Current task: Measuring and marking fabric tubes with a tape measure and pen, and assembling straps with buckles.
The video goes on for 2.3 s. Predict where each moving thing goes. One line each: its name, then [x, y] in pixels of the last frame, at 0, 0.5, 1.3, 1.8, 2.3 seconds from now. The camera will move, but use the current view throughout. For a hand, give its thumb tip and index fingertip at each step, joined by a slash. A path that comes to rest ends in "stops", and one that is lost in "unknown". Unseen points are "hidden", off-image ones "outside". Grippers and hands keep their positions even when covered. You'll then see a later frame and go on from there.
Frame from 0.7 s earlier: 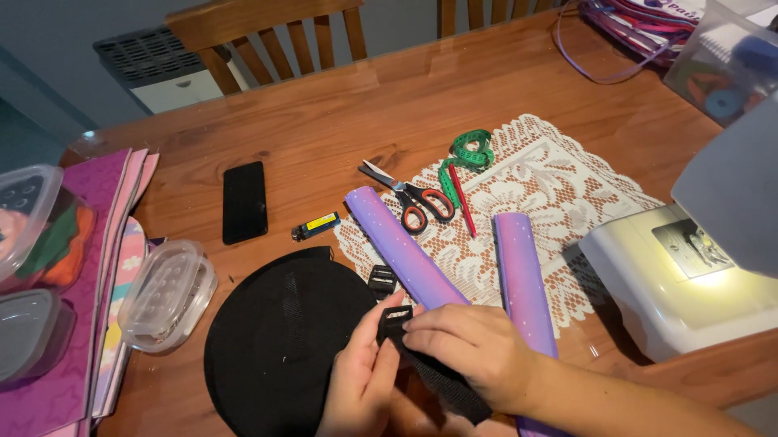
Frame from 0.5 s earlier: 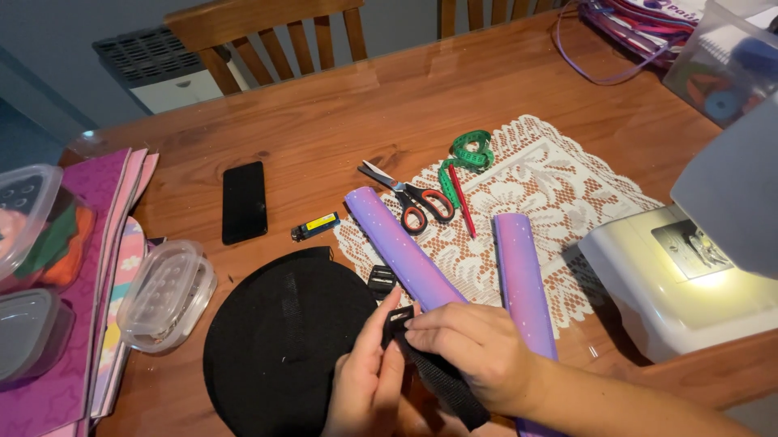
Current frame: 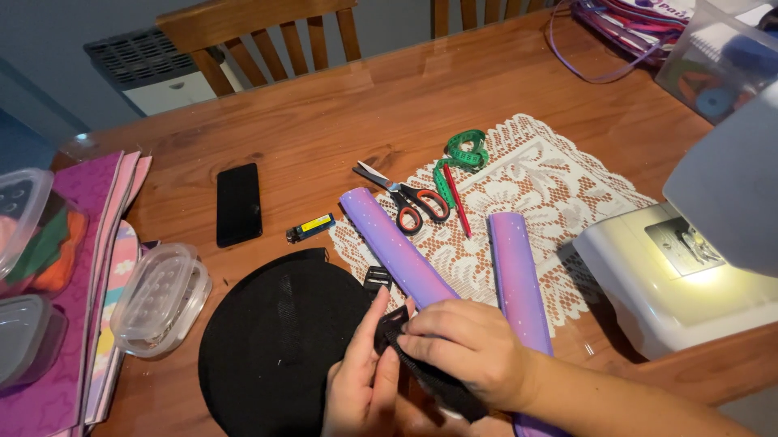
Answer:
black plastic buckle: [391, 324] [394, 328] [389, 329] [392, 346] [394, 337]
short black webbing strap: [440, 384] [433, 378] [423, 313] [400, 361] [408, 354]
left hand: [389, 351]/[385, 293] [391, 349]/[388, 297] [394, 345]/[397, 316] [394, 345]/[410, 321] [393, 357]/[403, 329]
right hand: [423, 357]/[403, 345] [429, 355]/[412, 343] [436, 339]/[408, 322] [439, 400]/[409, 386] [439, 370]/[409, 352]

